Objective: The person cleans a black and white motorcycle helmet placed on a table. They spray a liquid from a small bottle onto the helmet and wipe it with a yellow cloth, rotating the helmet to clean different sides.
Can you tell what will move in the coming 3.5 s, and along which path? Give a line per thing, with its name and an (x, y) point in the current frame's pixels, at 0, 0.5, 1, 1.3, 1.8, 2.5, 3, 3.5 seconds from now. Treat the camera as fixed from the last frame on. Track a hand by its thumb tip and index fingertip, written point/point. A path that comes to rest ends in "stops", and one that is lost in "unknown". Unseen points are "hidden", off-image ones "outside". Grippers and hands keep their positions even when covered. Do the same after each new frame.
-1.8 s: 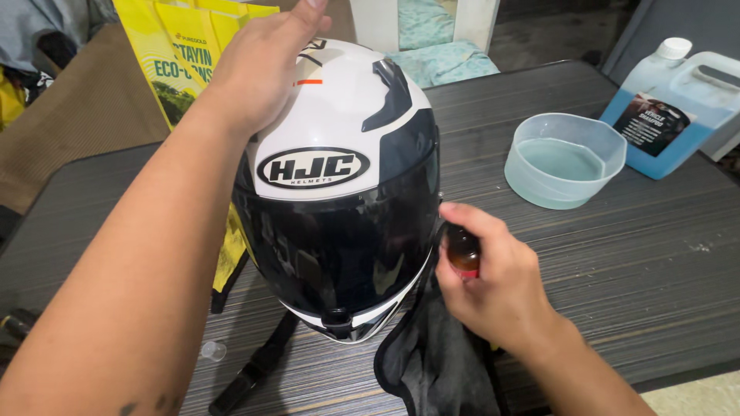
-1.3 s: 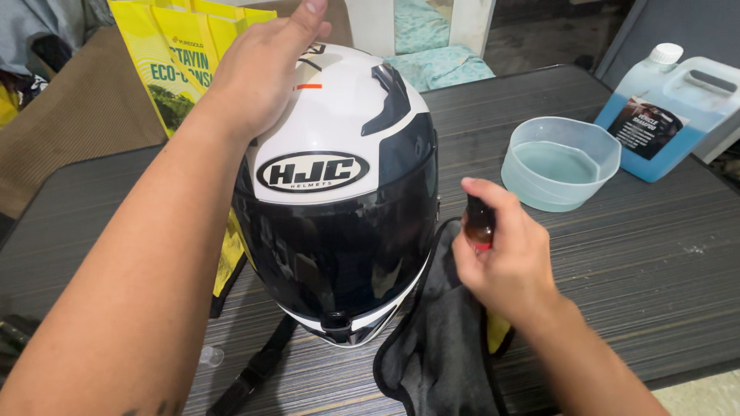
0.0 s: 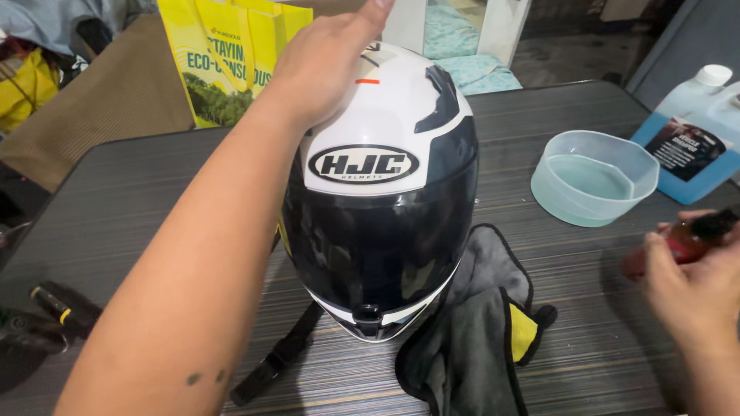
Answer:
black and white motorcycle helmet: (376, 185) (387, 189) (384, 194) (381, 188) (380, 190) (379, 193) (383, 195) (383, 200)
small red spray bottle: (676, 245) (670, 252) (663, 255) stops
yellow and grey microfiber cloth: (472, 329) (472, 329) (472, 329) (482, 337) (406, 263) (411, 275) (407, 242) (441, 197)
left hand: (380, 8)/(375, 34) (369, 56)/(387, 34) (372, 55)/(387, 37) outside/(379, 37) (398, 19)/(384, 54) (400, 38)/(405, 31) (403, 44)/(402, 51) (401, 73)/(415, 52)
right hand: (651, 237)/(683, 229) (646, 252)/(725, 228) (534, 348)/(551, 355) (524, 307)/(520, 316) (392, 261)/(393, 208) (374, 300)/(377, 214) (394, 279)/(406, 223) (456, 233)/(474, 183)

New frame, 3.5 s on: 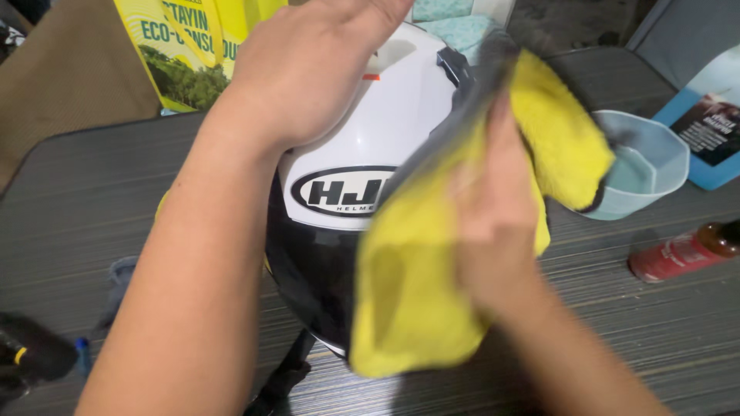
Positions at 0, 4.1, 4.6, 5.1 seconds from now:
black and white motorcycle helmet: (376, 194) (388, 175) stops
yellow and grey microfiber cloth: (468, 220) (446, 295) (453, 298) (439, 296)
left hand: (396, 25)/outside outside stops
right hand: (466, 230)/(487, 168) (475, 266)/(485, 204) (461, 280)/(476, 228) (435, 274)/(445, 224)

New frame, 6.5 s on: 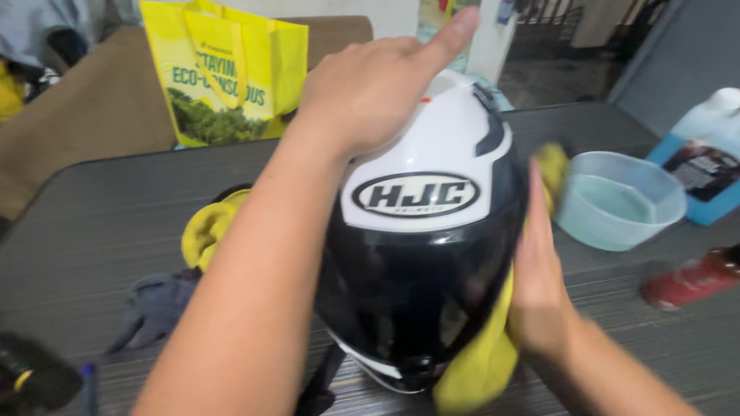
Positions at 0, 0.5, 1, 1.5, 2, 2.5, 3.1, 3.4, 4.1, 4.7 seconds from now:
black and white motorcycle helmet: (419, 225) (410, 228) (398, 229) (399, 229) (401, 236) (407, 243) (403, 241) (395, 227) (411, 232) (420, 230)
yellow and grey microfiber cloth: (509, 295) (513, 271) (476, 304) (446, 277) (488, 305) (564, 303) (542, 321) (515, 251) (513, 248) (531, 326)
left hand: (456, 36)/(422, 72) (435, 34)/(412, 72) (426, 38)/(407, 66) (428, 36)/(408, 80) (447, 49)/(425, 79) (445, 66)/(460, 57) (433, 62)/(441, 81) (430, 61)/(443, 76) (428, 42)/(442, 78) (413, 69)/(414, 60)
right hand: (498, 242)/(517, 170) (530, 183)/(512, 141) (450, 252)/(468, 180) (422, 232)/(486, 145) (504, 263)/(525, 197) (512, 150)/(490, 140) (480, 260)/(498, 180) (507, 198)/(509, 136) (437, 217)/(461, 137) (481, 354)/(503, 299)

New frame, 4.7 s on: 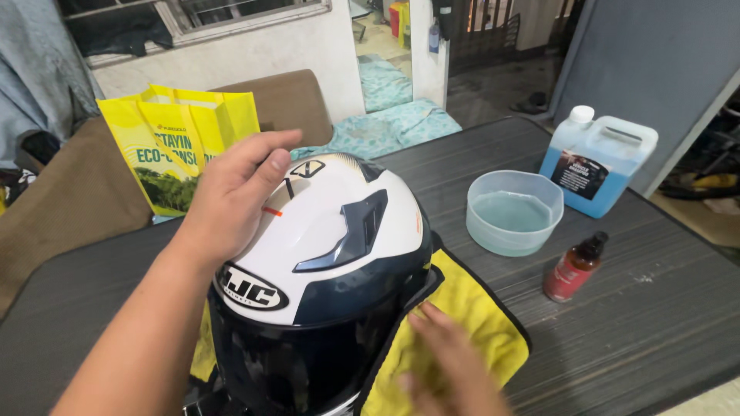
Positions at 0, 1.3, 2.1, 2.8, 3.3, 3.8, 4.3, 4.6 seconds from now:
black and white motorcycle helmet: (321, 281) (302, 296) (303, 291) (313, 289) (331, 287) (333, 284) (333, 290) (328, 293)
small red spray bottle: (573, 269) (372, 201) (395, 184) (435, 206) (488, 242) (467, 215) (391, 208) (386, 222)
left hand: (287, 159)/(298, 144) (252, 280)/(209, 233) (311, 294)/(235, 213) (320, 298)/(231, 219) (312, 314)/(228, 224) (309, 315)/(223, 225) (323, 309)/(221, 224) (325, 310)/(218, 226)
right hand: (409, 373)/(427, 320) (369, 217)/(308, 166) (391, 210)/(347, 150) (427, 229)/(397, 166) (468, 259)/(466, 204) (446, 229)/(439, 174) (388, 222)/(331, 170) (382, 236)/(332, 182)

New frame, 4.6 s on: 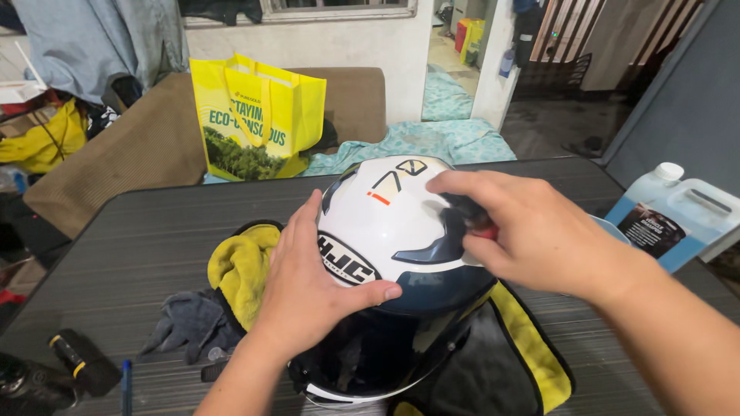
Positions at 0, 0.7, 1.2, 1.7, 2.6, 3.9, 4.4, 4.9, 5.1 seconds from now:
black and white motorcycle helmet: (399, 277) (395, 280) (401, 281) (400, 282) (383, 282) (385, 270) (400, 259) (405, 273) (391, 273)
small red spray bottle: (479, 224) (600, 313) (614, 323) (600, 330) stops
yellow and grey microfiber cloth: (499, 358) (499, 358) (499, 358) (480, 384) (469, 266) (444, 228) (450, 199) (454, 197) (428, 199)
left hand: (395, 292)/(309, 194) (386, 298)/(308, 199) (386, 296)/(329, 186) (395, 298)/(342, 179) (389, 293)/(329, 177) (410, 294)/(324, 171) (413, 286)/(327, 165) (465, 246)/(478, 156) (412, 242)/(408, 208)
right hand: (469, 236)/(434, 176) (579, 306)/(619, 240) (586, 318)/(637, 281) (505, 388)/(532, 391) (506, 254)/(490, 228) (404, 180)/(398, 156) (384, 96)/(380, 89) (458, 131)/(450, 108) (434, 160)/(419, 140)

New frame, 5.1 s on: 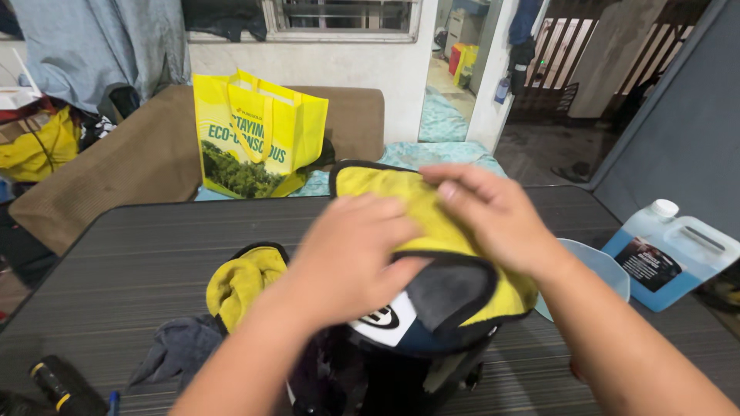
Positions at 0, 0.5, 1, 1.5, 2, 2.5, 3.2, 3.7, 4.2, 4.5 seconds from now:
black and white motorcycle helmet: (399, 310) (385, 302) (385, 256) (367, 221) (360, 220) (360, 227) (379, 226) (387, 236) (392, 234) (370, 242)
yellow and grey microfiber cloth: (439, 243) (390, 234) (382, 120) (356, 73) (377, 81) (376, 66) (433, 121) (457, 157) (463, 164) (422, 103)
left hand: (419, 279)/(416, 245) (373, 354)/(313, 231) (374, 319)/(315, 205) (371, 293)/(353, 174) (359, 291)/(315, 194) (353, 301)/(309, 206) (374, 294)/(318, 195) (373, 305)/(314, 202) (375, 299)/(312, 201) (363, 307)/(310, 217)
right hand: (441, 198)/(426, 177) (394, 229)/(382, 220) (378, 298)/(373, 237) (358, 267)/(385, 213) (384, 258)/(421, 214) (393, 237)/(425, 200) (396, 215)/(401, 200) (418, 245)/(415, 228) (413, 214)/(406, 224) (384, 215)/(380, 190)

